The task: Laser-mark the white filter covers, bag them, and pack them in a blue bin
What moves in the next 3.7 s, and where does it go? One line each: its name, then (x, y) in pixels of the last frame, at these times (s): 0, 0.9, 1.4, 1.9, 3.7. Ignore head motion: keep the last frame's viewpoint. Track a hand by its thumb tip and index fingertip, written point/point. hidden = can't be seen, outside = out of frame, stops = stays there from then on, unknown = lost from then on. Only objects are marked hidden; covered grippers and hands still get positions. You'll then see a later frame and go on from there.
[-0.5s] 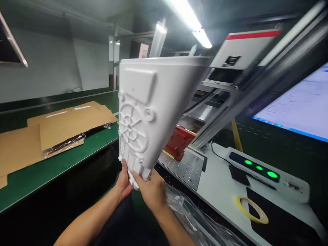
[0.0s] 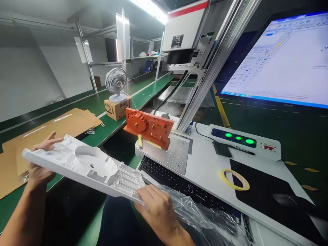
white plastic filter cover: (87, 167) (151, 132) (153, 131) (155, 131) (152, 127)
clear plastic bag: (205, 220) (201, 187) (198, 174) (201, 171) hidden
left hand: (64, 166)/(49, 149) (122, 121)/(115, 114) (128, 121)/(122, 116) (130, 119)/(124, 113) (144, 119)/(141, 110)
right hand: (137, 191)/(138, 198) (174, 147)/(179, 147) (173, 144)/(177, 146) (176, 142)/(179, 145) unknown

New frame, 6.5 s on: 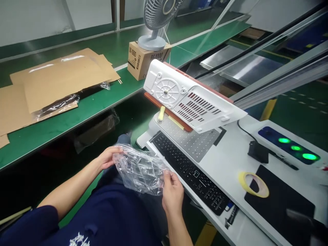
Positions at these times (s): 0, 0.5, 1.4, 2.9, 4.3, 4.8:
clear plastic bag: (139, 171) (149, 184) (154, 184) (148, 177) (187, 162) (192, 161)
left hand: (123, 151)/(121, 150) (142, 188)/(145, 172) (138, 177)/(134, 170) (124, 158)/(130, 158) (160, 81)/(153, 77) (159, 81)/(151, 78)

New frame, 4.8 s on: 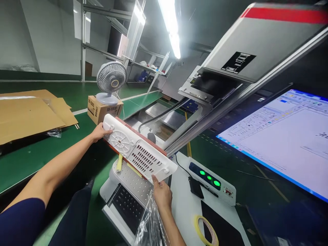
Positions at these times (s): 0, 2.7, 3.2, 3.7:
white plastic filter cover: (136, 148) outside outside outside
clear plastic bag: (151, 224) outside outside (72, 225)
right hand: (154, 174)/(152, 180) (73, 206)/(83, 204) (81, 185)/(86, 188) (65, 189)/(63, 186)

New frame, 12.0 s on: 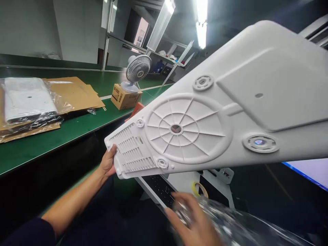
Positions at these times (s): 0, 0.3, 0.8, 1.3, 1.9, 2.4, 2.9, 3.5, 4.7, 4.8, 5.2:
white plastic filter cover: (205, 120) (176, 138) (96, 166) (120, 152) (153, 131) (153, 132) (156, 132) (157, 130) (156, 128) stops
clear plastic bag: (241, 224) (184, 210) (180, 220) (185, 236) (185, 179) (179, 169) (181, 167) (179, 165) (182, 178) (182, 180) (181, 182)
left hand: (115, 145)/(121, 140) (121, 158)/(123, 152) (85, 170)/(66, 147) (90, 134)/(72, 120) (129, 114)/(123, 106) (132, 114)/(128, 107) (135, 115)/(130, 108) (136, 114)/(131, 107) (147, 119)/(147, 110) stops
right hand: (167, 204)/(172, 195) (133, 173)/(136, 171) (133, 201)/(131, 202) (165, 199)/(165, 191) (165, 151)/(167, 162) (162, 149)/(164, 157) (170, 148)/(171, 152) (170, 146)/(171, 151) (173, 146)/(174, 148) stops

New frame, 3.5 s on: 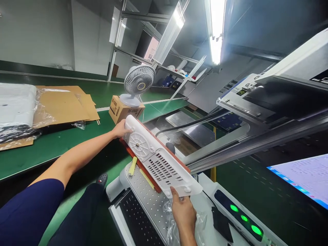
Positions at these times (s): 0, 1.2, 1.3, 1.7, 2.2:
white plastic filter cover: (156, 159) (155, 155) (155, 155) (155, 154) (150, 152)
clear plastic bag: (187, 222) outside outside outside outside
left hand: (132, 132)/(128, 122) (144, 142)/(147, 129) (144, 141)/(147, 129) (143, 140)/(147, 127) (127, 204)/(133, 202)
right hand: (174, 186)/(176, 191) (178, 187)/(180, 189) (177, 187)/(180, 188) (176, 186)/(178, 187) outside

